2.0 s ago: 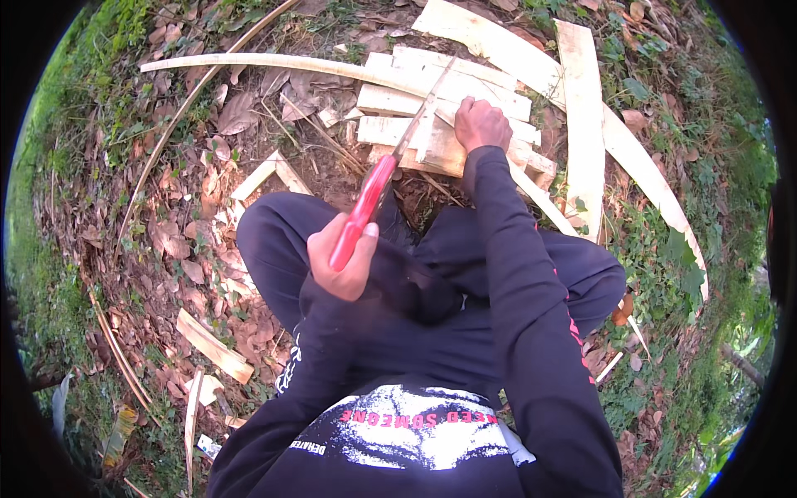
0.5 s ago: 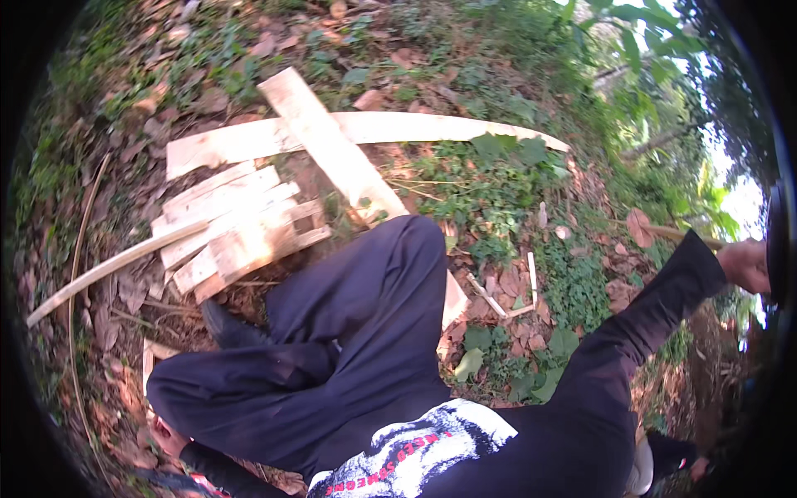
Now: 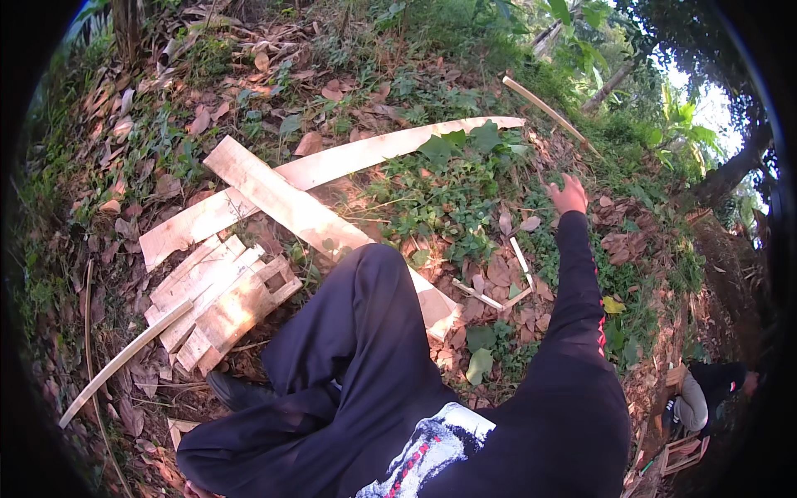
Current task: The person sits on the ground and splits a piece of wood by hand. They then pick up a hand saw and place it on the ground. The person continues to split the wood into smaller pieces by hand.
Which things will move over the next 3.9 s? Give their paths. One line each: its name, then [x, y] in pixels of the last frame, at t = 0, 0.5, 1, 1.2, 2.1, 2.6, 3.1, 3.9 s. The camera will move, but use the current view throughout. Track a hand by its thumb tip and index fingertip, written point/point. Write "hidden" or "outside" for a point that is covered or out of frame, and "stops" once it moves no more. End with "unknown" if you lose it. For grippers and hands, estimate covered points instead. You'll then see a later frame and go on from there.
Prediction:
long narrow wooden strip: [122, 357] [122, 353] [137, 361] [121, 354] hidden outside outside outside
left hand: [183, 479]/[186, 482] [108, 383]/[95, 359] [134, 370]/[122, 355] [119, 362]/[111, 352] unknown
right hand: [543, 174]/[556, 167] [379, 296]/[403, 260] [384, 286]/[405, 253] [391, 283]/[407, 253] [380, 201]/[378, 197] [337, 203]/[334, 199] [340, 199]/[338, 196] [341, 196]/[341, 194]

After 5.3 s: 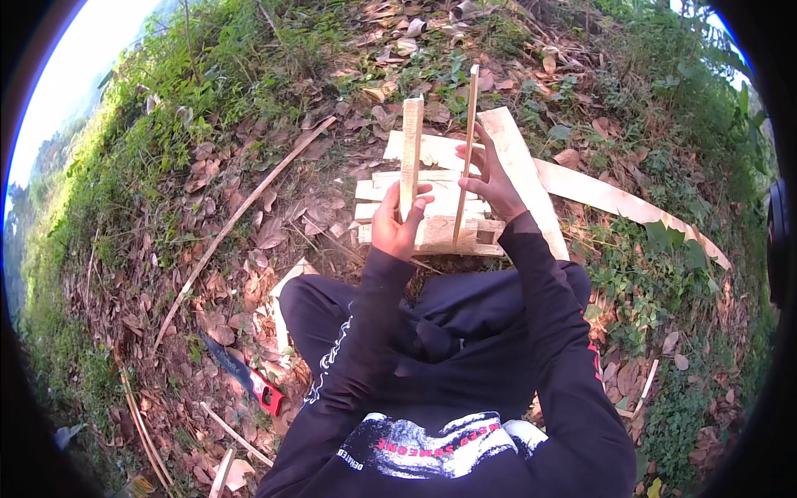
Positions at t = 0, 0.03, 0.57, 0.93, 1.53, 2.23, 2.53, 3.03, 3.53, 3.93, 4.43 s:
short wide wooden board: [467, 156] [473, 149] [474, 161] [496, 181] [469, 182] [444, 204] [438, 203] [425, 207] [438, 222] [443, 244] [440, 245]
short wooden stick: [410, 159] [400, 161] [392, 215] [415, 214] [397, 219] [446, 207] [449, 209] [447, 213] [426, 220] [450, 219] [446, 221]
left hand: [424, 202]/[416, 178] [409, 207]/[402, 185] [367, 245]/[363, 232] [382, 251]/[377, 230] [383, 244]/[379, 228] [442, 229]/[430, 214] [454, 231]/[429, 208] [453, 234]/[432, 206] [393, 207]/[417, 198] [413, 212]/[436, 207] [407, 218]/[432, 209]
right hand: [458, 182]/[476, 127] [461, 181]/[480, 121] [464, 202]/[472, 151] [509, 161]/[464, 167] [468, 180]/[454, 174] [445, 205]/[424, 201] [448, 205]/[421, 208] [446, 206]/[426, 212] [449, 201]/[426, 209] [437, 228]/[418, 230] [433, 227]/[415, 231]

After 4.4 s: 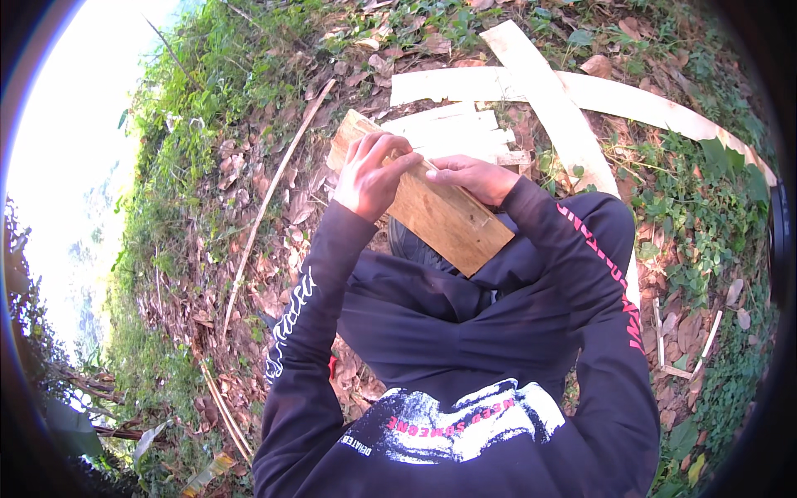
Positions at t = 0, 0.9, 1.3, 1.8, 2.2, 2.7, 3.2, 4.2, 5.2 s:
long narrow wooden strip: [288, 397] [288, 397] [288, 397] [288, 397] [288, 397] [288, 397] [288, 397] [288, 397] [314, 387]
short wide wooden board: [423, 199] [440, 211] [428, 197] [419, 186] [429, 197] [435, 199] [432, 198] [453, 166] [470, 121]
short wooden stick: [427, 171] [425, 186] [429, 183] [419, 170] [428, 172] [435, 173] [433, 173] [441, 146] [471, 99]
left hand: [395, 172]/[418, 157] [410, 191]/[421, 166] [418, 189]/[416, 173] [411, 178]/[408, 162] [421, 188]/[420, 160] [423, 186]/[421, 164] [422, 186]/[419, 165] [364, 205]/[351, 191] [335, 395]/[332, 399]
right hand: [428, 175]/[416, 181] [428, 198]/[438, 193] [440, 199]/[443, 179] [438, 187]/[422, 163] [448, 183]/[433, 160] [458, 188]/[436, 159] [461, 180]/[436, 159] [478, 151]/[478, 137] [501, 115]/[505, 103]

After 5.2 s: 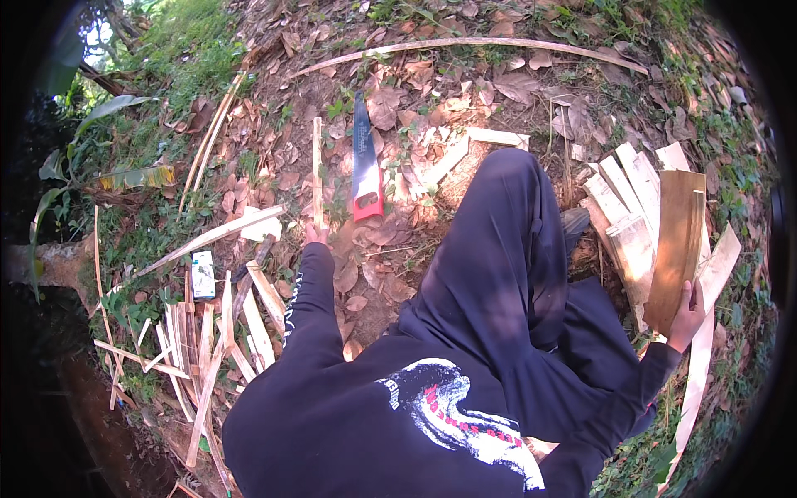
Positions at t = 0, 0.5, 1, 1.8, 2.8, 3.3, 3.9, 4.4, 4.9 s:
long narrow wooden strip: [318, 199] [572, 115] [643, 255] [638, 275] [644, 268] [643, 267] [628, 233] [720, 402] [734, 349]
short wide wooden board: [675, 249] [693, 261] [692, 258] [698, 253] [740, 273] [755, 285] [728, 237] [713, 239] [709, 243]
short wooden stick: [692, 247] [706, 268] [699, 256] [704, 246] [741, 260] [747, 276] [733, 230] [716, 232] hidden
left hand: [327, 226]/[319, 224] [491, 113]/[489, 87] [557, 198]/[558, 182] [553, 206]/[541, 214] [538, 187]/[512, 199] [529, 191]/[509, 198] [530, 150]/[505, 171] [672, 247]/[690, 231] [686, 274]/[688, 234]
right hand: [689, 284]/[694, 279] [697, 293]/[703, 291] [689, 288]/[696, 287] [690, 283]/[699, 282] [708, 309]/[727, 312] [714, 326]/[733, 338] [702, 262]/[712, 272] [683, 261]/[688, 269] [678, 264]/[678, 276]

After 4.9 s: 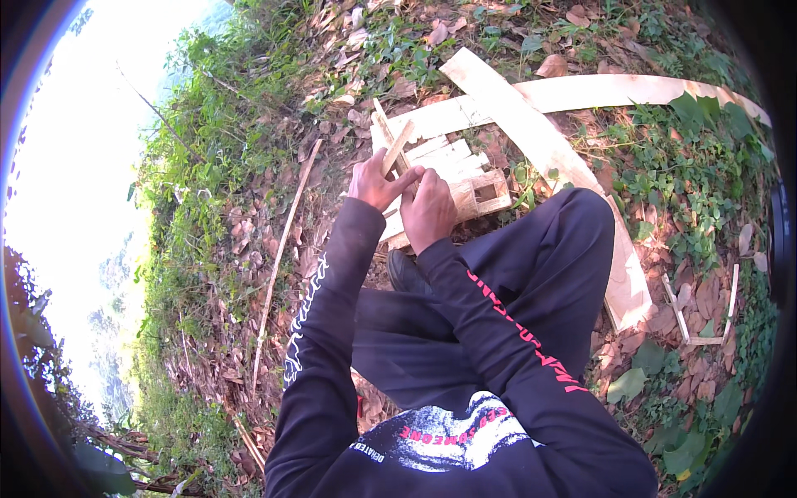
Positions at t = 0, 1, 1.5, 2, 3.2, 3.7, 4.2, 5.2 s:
long narrow wooden strip: [390, 157] [414, 164] [315, 196] [342, 157] [352, 161] [350, 166] [355, 171] [358, 179]
short wide wooden board: [391, 147] [437, 208] [439, 210] [427, 221] [425, 218] [421, 221] [425, 231] [433, 240]
left hand: [422, 172]/[394, 165] [427, 186]/[417, 184] [374, 183]/[358, 173] [372, 171]/[376, 156] [382, 179]/[385, 165] [377, 182]/[384, 171] [381, 192]/[389, 176] [389, 201]/[398, 183]
right hand: [411, 183]/[424, 182] [452, 190]/[436, 184] [461, 187]/[441, 181] [454, 195]/[433, 186] [449, 200]/[428, 191] [448, 205]/[428, 198] [453, 211]/[423, 199] [459, 213]/[423, 203]

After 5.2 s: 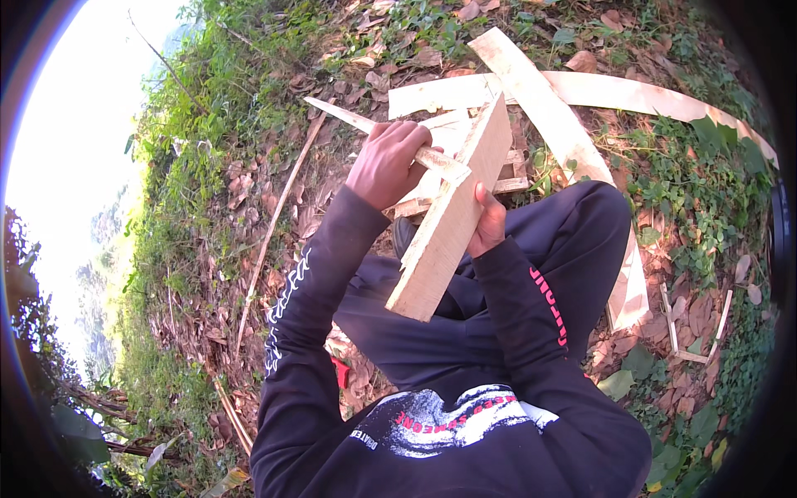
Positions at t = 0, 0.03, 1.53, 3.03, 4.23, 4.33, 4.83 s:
short wide wooden board: [453, 209] [454, 209] [457, 191] [450, 196] stops
left hand: [415, 162]/[428, 144] [415, 162]/[428, 144] [428, 138]/[425, 135] [421, 148]/[412, 142] [424, 151]/[412, 146] [424, 151]/[413, 147] [393, 160]/[406, 142]
right hand: [485, 185]/[447, 170] [485, 185]/[447, 170] [493, 178]/[464, 157] [482, 179]/[453, 164] stops

